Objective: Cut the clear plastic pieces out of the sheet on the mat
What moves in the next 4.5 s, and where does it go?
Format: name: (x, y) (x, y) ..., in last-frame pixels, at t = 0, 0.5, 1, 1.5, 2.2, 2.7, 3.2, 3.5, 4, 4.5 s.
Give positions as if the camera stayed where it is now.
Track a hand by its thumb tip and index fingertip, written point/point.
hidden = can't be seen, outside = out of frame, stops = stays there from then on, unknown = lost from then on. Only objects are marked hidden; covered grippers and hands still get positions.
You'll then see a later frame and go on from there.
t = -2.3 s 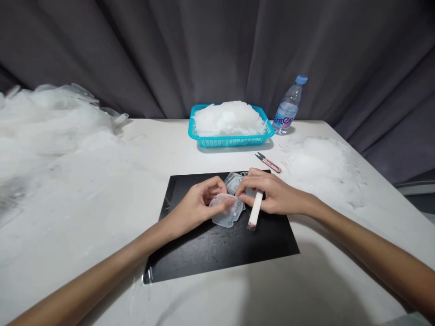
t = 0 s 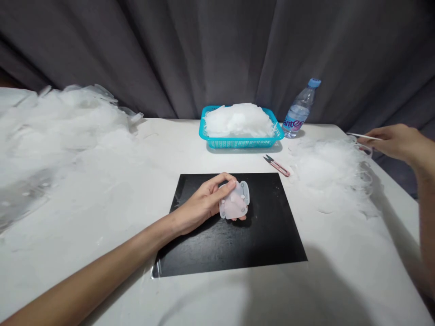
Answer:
white flat blade tool: (364, 137) (297, 156) (260, 184) (267, 119) (221, 191) (218, 206) (241, 169) (245, 167) (245, 178) (247, 178)
clear square plastic piece: (235, 201) (235, 194) (239, 171) hidden hidden hidden hidden hidden hidden hidden
clear molded plastic sheet: hidden hidden hidden hidden hidden (155, 184) (198, 231) (208, 229) (229, 227) (225, 228)
left hand: (240, 183)/(237, 190) (235, 179)/(239, 183) (207, 160)/(203, 156) (107, 151)/(88, 145) (131, 180)/(118, 180) (174, 176)/(156, 193) (223, 235)/(231, 205) (231, 245)/(244, 211) (272, 292)/(276, 241) (248, 312)/(255, 226)
right hand: (360, 140)/(360, 141) (292, 148)/(291, 151) (248, 169)/(251, 170) (262, 110)/(266, 108) (216, 172)/(218, 179) (205, 192)/(215, 199) (240, 174)/(243, 178) (242, 171)/(249, 173) (241, 188)/(243, 177) (247, 179)/(251, 179)

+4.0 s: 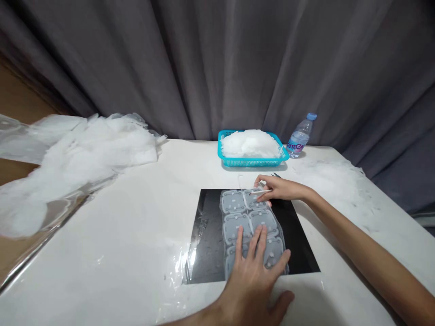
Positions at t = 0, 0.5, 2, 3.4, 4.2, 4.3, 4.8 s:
white flat blade tool: (260, 191) (262, 191) (299, 200) (292, 211) (294, 209) (292, 211) (294, 217)
left hand: (292, 298)/(292, 249) (273, 313)/(272, 234) (260, 218)/(260, 198) (263, 220)/(258, 197) (264, 219)/(258, 196) (264, 220)/(257, 196) (265, 219)/(255, 181)
right hand: (257, 199)/(257, 190) (262, 192)/(265, 192) (272, 206)/(273, 207) (271, 209)/(268, 212) (272, 208)/(270, 210) (271, 210)/(267, 211) (265, 201)/(259, 200)

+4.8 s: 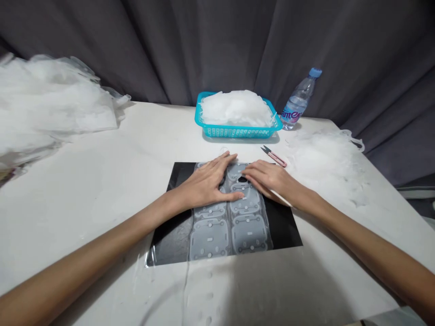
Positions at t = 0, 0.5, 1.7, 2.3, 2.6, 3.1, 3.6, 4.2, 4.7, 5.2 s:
white flat blade tool: (277, 196) (289, 164) (234, 168) (240, 162) (244, 161) (247, 167) (250, 164) (255, 176) (260, 174) (259, 176)
clear square plastic piece: (238, 171) (246, 153) (230, 182) (225, 178) (223, 173) (221, 172) (225, 184) (226, 181) (233, 177) (232, 177)
left hand: (245, 198)/(237, 156) (244, 189)/(233, 160) (231, 178)/(230, 184) (223, 166)/(217, 172) (236, 176)/(221, 165) (236, 174)/(223, 167) (236, 187)/(230, 177) (237, 183)/(232, 177) (231, 176)/(230, 178) (229, 174)/(230, 178)
right hand: (246, 179)/(240, 178) (262, 148)/(256, 151) (238, 166)/(233, 168) (231, 167)/(238, 174) (235, 172)/(234, 170) (237, 175)/(232, 171) (247, 166)/(241, 167) (243, 181)/(241, 180) (242, 173)/(244, 172) (242, 171)/(245, 171)

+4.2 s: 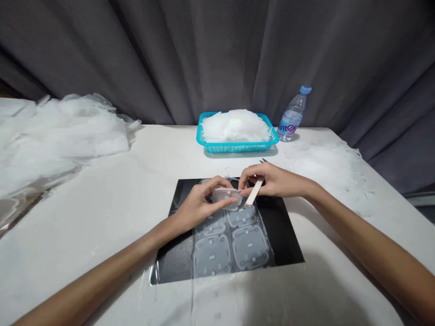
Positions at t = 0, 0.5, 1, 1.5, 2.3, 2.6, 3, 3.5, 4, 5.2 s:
white flat blade tool: (254, 192) (258, 189) (258, 192) (259, 190) (256, 168) (253, 159) (248, 162) (243, 170) (246, 167) (238, 176)
clear square plastic piece: (227, 197) (233, 193) (233, 193) (234, 191) (230, 187) (233, 187) (235, 186) (233, 184) (233, 184) (222, 186)
left hand: (237, 198)/(233, 193) (231, 192)/(231, 194) (229, 190)/(230, 194) (228, 187)/(231, 190) (234, 194)/(232, 181) (231, 189)/(227, 174) (230, 187)/(227, 176) (228, 185)/(224, 184) (226, 187)/(221, 186) (224, 188)/(221, 193)
right hand: (243, 197)/(241, 196) (241, 189)/(243, 188) (241, 187)/(244, 187) (240, 185)/(244, 186) (235, 181)/(249, 178) (240, 179)/(248, 180) (240, 179)/(247, 178) (244, 188)/(248, 184) (242, 186)/(247, 180) (227, 180)/(222, 179)

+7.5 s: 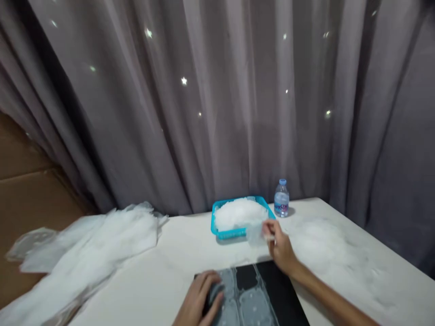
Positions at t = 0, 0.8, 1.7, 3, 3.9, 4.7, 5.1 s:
white flat blade tool: hidden (262, 195) (262, 291) (259, 304) (264, 304) (255, 278) (260, 308)
clear square plastic piece: (225, 281) (225, 281) (225, 281) (225, 281) (225, 281) (227, 284) (225, 290)
right hand: (264, 228)/(262, 228) (260, 197)/(263, 194) (238, 301)/(244, 305) (240, 308)/(237, 309) (244, 310)/(240, 309) (236, 278)/(233, 283) (238, 305)/(230, 300)

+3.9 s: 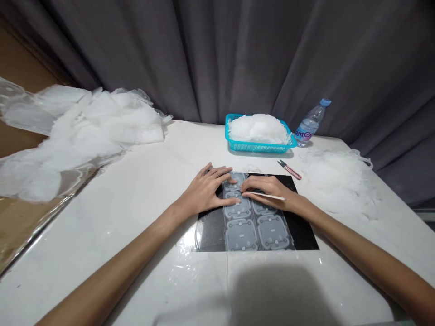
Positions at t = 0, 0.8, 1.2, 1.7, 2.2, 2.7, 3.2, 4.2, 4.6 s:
white flat blade tool: (265, 196) (259, 179) (262, 197) (297, 203) (265, 193) (261, 204) (252, 201) (262, 198) (255, 194)
left hand: (240, 204)/(234, 183) (239, 202)/(232, 164) (230, 177)/(219, 183) (235, 180)/(223, 167) (234, 176)/(234, 176) (242, 187)/(237, 177) (246, 188)/(240, 186) (241, 183)/(238, 180) (236, 190)/(227, 175)
right hand: (246, 196)/(241, 196) (239, 176)/(235, 179) (242, 192)/(233, 188) (263, 180)/(257, 190) (245, 184)/(247, 188) (246, 193)/(245, 194) (246, 187)/(247, 191) (248, 187)/(251, 190) (249, 182)/(250, 184)

